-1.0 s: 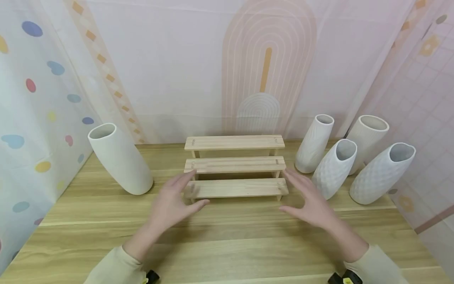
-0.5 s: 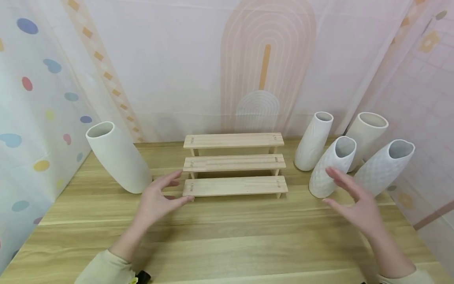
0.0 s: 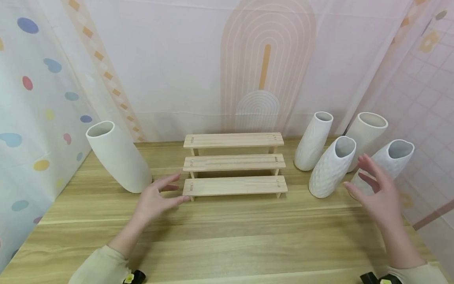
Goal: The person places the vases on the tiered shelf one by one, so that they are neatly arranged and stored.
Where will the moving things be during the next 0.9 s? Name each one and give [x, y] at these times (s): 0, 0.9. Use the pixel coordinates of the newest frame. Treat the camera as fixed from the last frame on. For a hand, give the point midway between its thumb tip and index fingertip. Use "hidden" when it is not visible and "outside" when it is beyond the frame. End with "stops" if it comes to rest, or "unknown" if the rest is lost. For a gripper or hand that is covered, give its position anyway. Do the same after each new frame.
right hand: [341, 169] [321, 156]

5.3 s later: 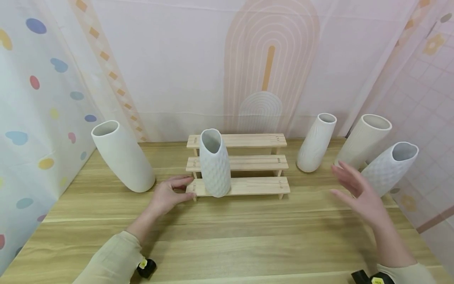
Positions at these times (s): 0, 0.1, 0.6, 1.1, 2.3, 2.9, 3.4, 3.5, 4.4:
white diamond-textured vase with wavy rim: [384, 173] [384, 173] [384, 173] [384, 173] [383, 175] [352, 168] [317, 162] [310, 161] [267, 162]
right hand: [323, 176] [332, 176] [376, 175] [401, 164] [378, 157] [348, 151] [315, 144] [307, 143] [260, 145]

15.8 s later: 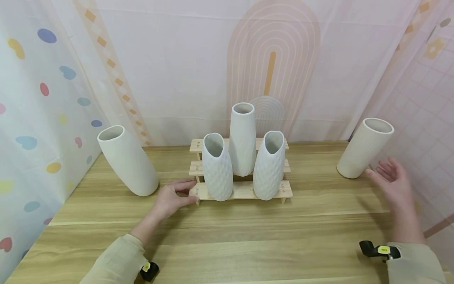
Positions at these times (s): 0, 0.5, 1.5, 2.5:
cream ribbed cylindrical vase: [365, 148] [364, 148] [349, 145] [303, 115]
right hand: [365, 163] [358, 148] [334, 143] [287, 117]

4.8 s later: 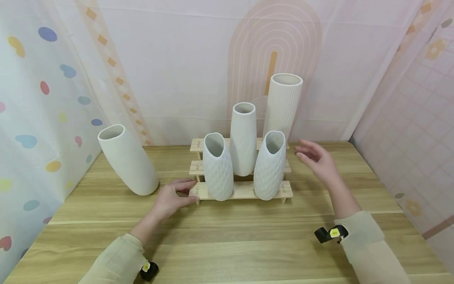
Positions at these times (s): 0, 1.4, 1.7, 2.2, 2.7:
left hand: [188, 189] [110, 182] [100, 174] [122, 163] [125, 161]
right hand: [287, 147] [277, 187] stops

